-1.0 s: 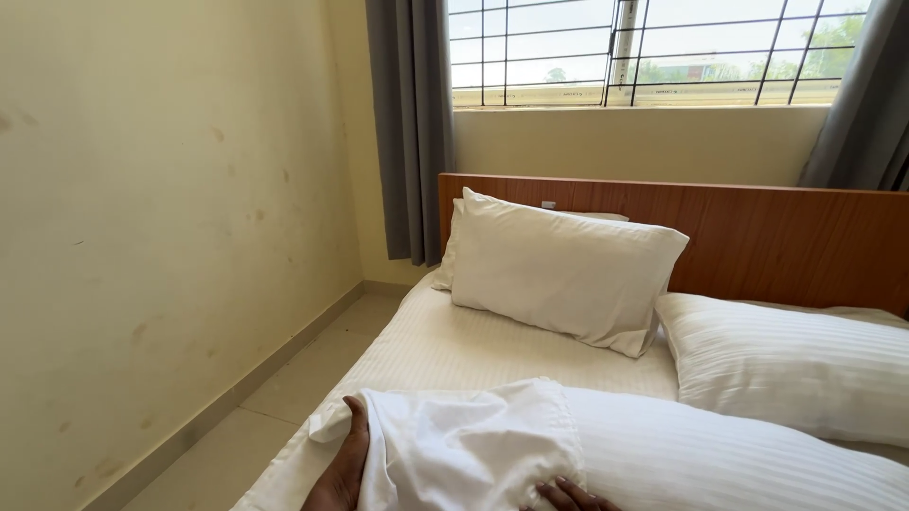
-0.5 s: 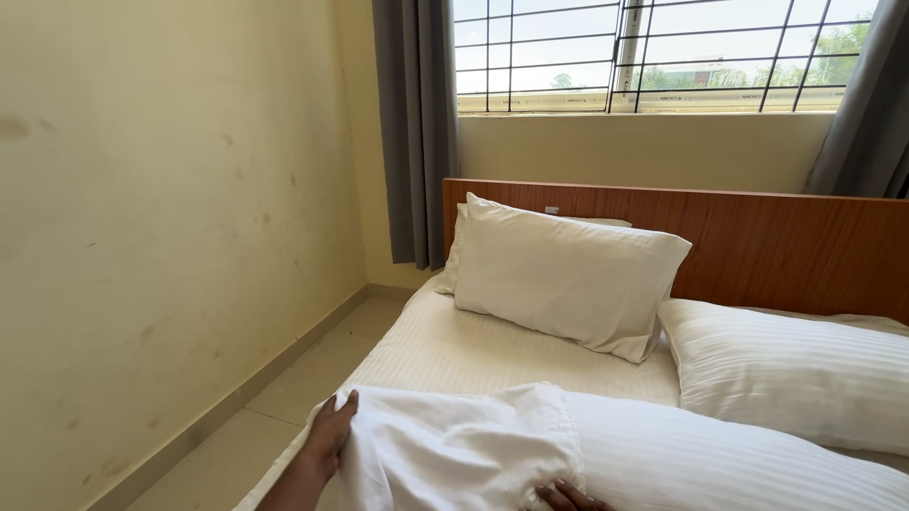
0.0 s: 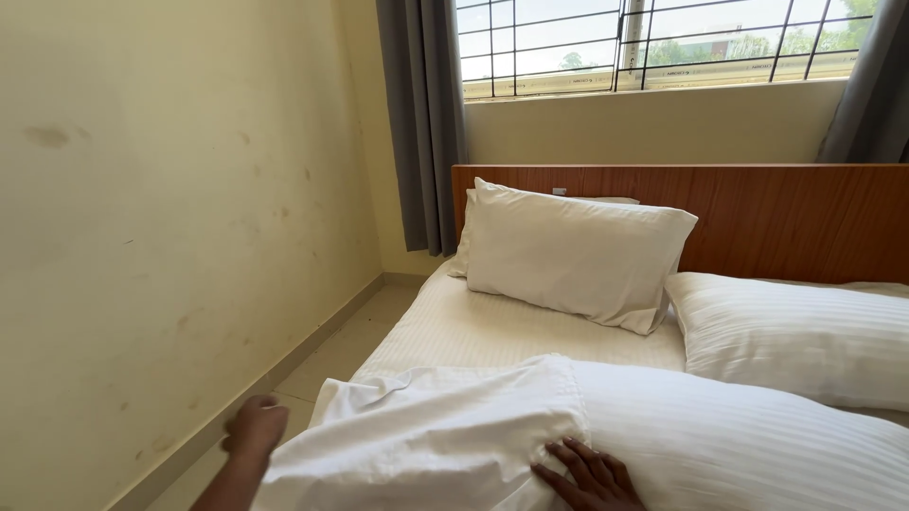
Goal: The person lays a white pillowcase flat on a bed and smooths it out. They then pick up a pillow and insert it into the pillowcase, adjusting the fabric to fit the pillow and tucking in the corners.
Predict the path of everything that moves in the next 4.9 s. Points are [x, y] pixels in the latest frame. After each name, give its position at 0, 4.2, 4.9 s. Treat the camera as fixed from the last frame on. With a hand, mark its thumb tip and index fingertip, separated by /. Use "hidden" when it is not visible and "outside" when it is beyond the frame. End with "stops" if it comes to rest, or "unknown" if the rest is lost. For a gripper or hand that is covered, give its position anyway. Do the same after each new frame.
right hand: [544, 497]/[537, 455] [589, 468]/[579, 439] [576, 489]/[566, 439]

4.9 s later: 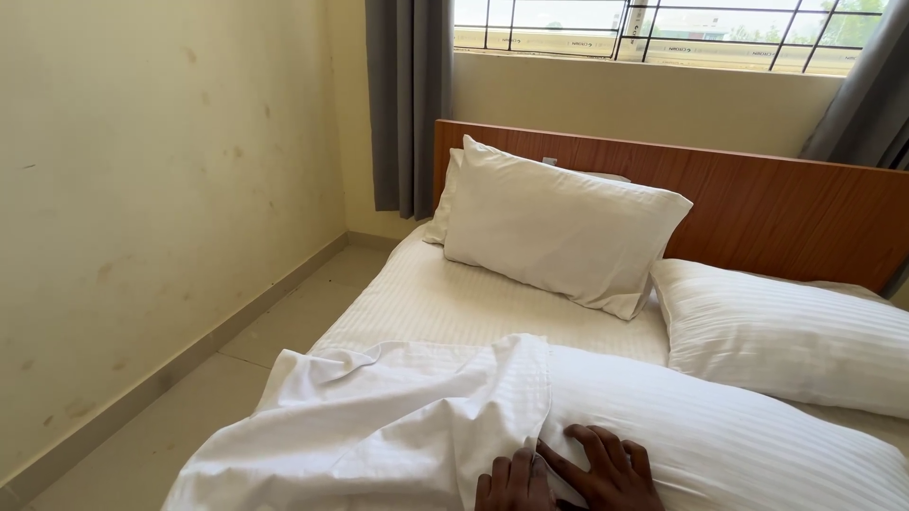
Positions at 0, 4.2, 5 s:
white pillowcase: [391, 433] [417, 429] [432, 398]
white striped pillow: [682, 436] [677, 428] [709, 414]
right hand: [550, 493]/[541, 438] [572, 346]/[568, 335] [625, 313]/[594, 290]

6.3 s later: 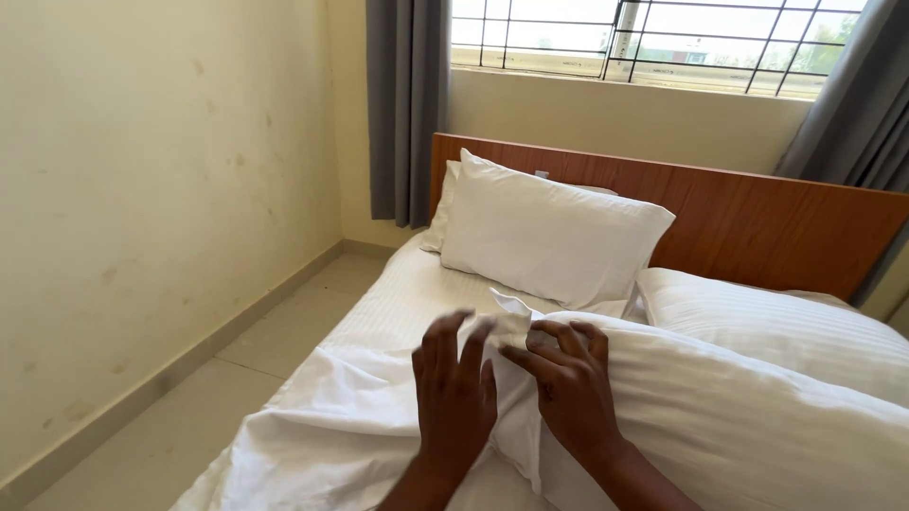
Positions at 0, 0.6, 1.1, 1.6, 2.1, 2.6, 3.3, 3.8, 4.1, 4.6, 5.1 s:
white pillowcase: [362, 426] [464, 409] [479, 408] [501, 404] [471, 411] [501, 425] [479, 416] [464, 431] [475, 433] [504, 422] [466, 395]
white striped pillow: [703, 426] [711, 437] [752, 474] [790, 463] [761, 452] [758, 479] [749, 484] [757, 482] [750, 487] [765, 482] [751, 487]
left hand: [489, 363]/[490, 321] [528, 343]/[549, 318] [538, 306]/[522, 284] [528, 294]/[523, 288] [508, 326]/[503, 321] [545, 318]/[542, 319] [484, 318]/[483, 313] [467, 367]/[458, 338] [474, 341]/[476, 331] [518, 339]/[526, 329] [599, 367]/[605, 363]
right hand: [539, 362]/[506, 344] [701, 376]/[743, 323] [692, 412]/[676, 390] [722, 357]/[691, 342] [659, 392]/[626, 338] [594, 409]/[569, 360] [581, 424]/[548, 385] [586, 443]/[538, 426] [591, 438]/[534, 432] [606, 410]/[576, 360] [591, 400]/[594, 386]

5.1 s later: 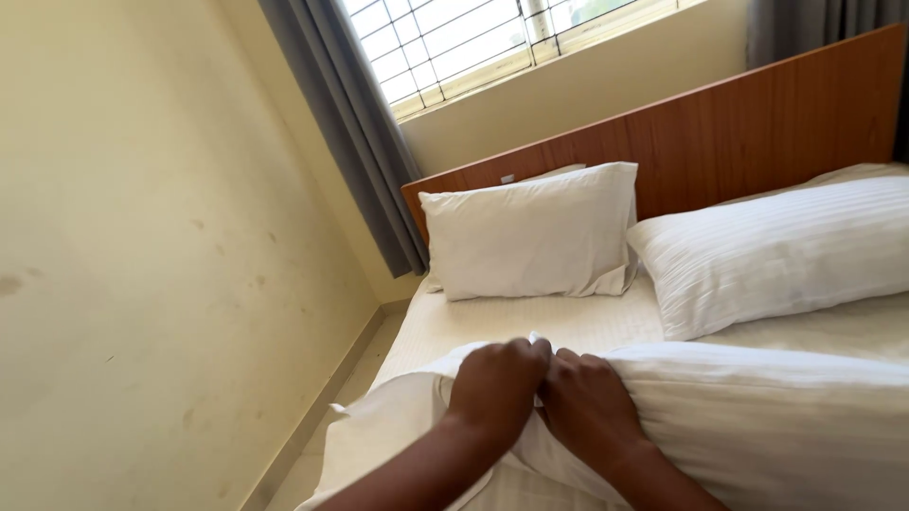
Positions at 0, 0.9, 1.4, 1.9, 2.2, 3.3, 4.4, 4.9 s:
white pillowcase: [412, 426] [472, 448] [412, 422] [412, 430] [405, 443] [405, 454] [441, 452] [430, 458]
white striped pillow: [703, 433] [696, 414] [663, 382] [602, 381] [590, 385] [581, 380] [640, 373] [634, 388]
left hand: [522, 363]/[527, 358] [487, 389]/[470, 336] [496, 460]/[487, 401] [526, 466]/[501, 420] [525, 477]/[503, 419] [469, 463]/[457, 434] [502, 465]/[493, 488] [483, 471]/[473, 488]
right hand: [539, 393]/[542, 379] [561, 386]/[513, 342] [530, 397]/[492, 371] [508, 395]/[481, 345] [518, 387]/[476, 336] [552, 364]/[537, 340] [640, 443]/[599, 371] [555, 463]/[567, 464]

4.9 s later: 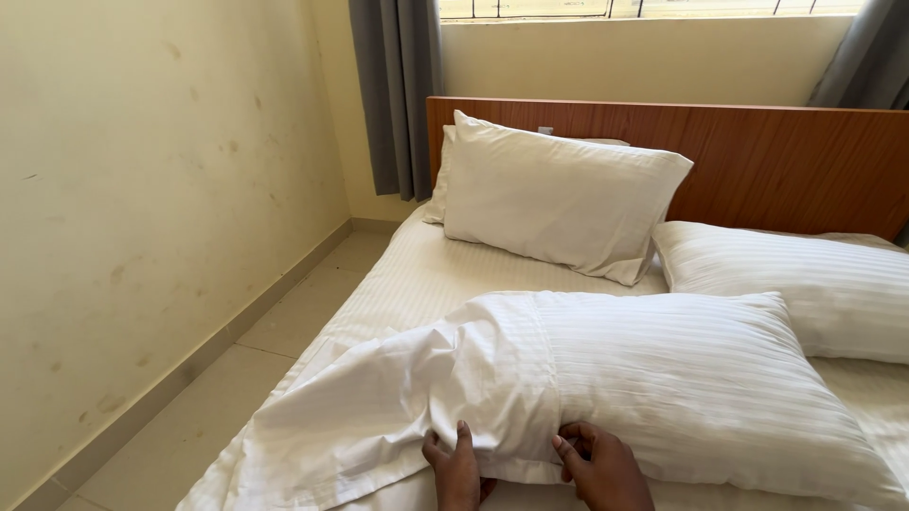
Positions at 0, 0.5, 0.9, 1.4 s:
left hand: [462, 422]/[441, 434] [416, 404]/[406, 404] [390, 417]/[366, 430] [464, 414]/[407, 432]
right hand: [557, 438]/[563, 440] [571, 431]/[570, 441] [579, 444]/[590, 436] [573, 445]/[581, 438]

